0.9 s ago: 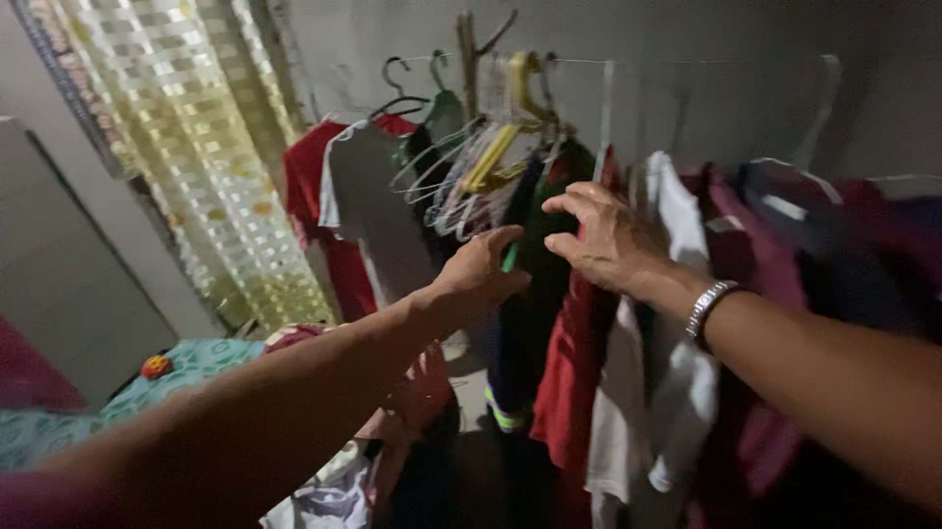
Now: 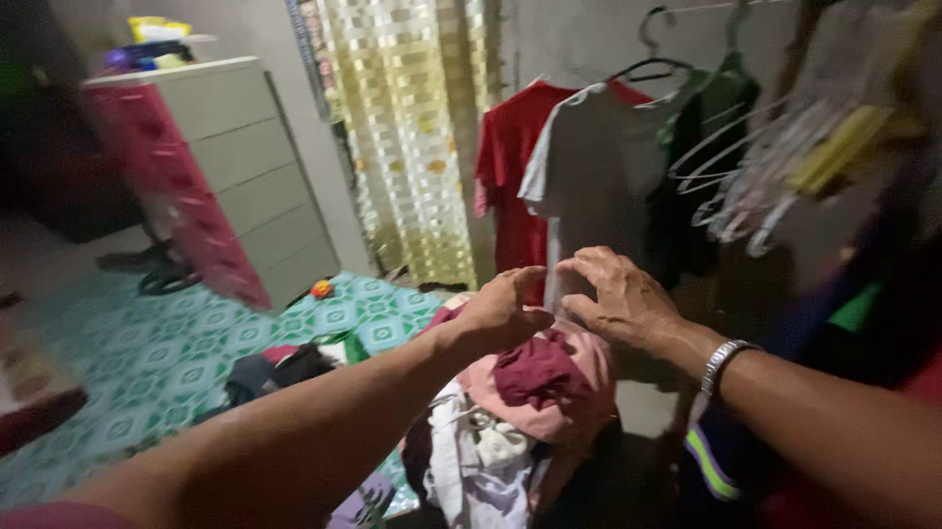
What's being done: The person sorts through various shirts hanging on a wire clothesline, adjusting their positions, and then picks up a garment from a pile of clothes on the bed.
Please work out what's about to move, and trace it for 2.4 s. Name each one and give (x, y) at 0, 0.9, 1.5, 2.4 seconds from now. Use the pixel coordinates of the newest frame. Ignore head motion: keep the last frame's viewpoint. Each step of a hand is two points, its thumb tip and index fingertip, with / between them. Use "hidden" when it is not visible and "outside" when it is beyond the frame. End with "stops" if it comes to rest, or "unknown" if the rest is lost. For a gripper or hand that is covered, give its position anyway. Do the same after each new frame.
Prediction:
maroon garment: (537, 370) (537, 370) (527, 374) (519, 321)
left hand: (548, 320)/(542, 268) (506, 307)/(495, 271) (494, 318)/(480, 280) (510, 324)/(491, 291)
right hand: (569, 304)/(563, 268) (517, 303)/(511, 290) (531, 349)/(514, 329) (495, 276)/(487, 266)

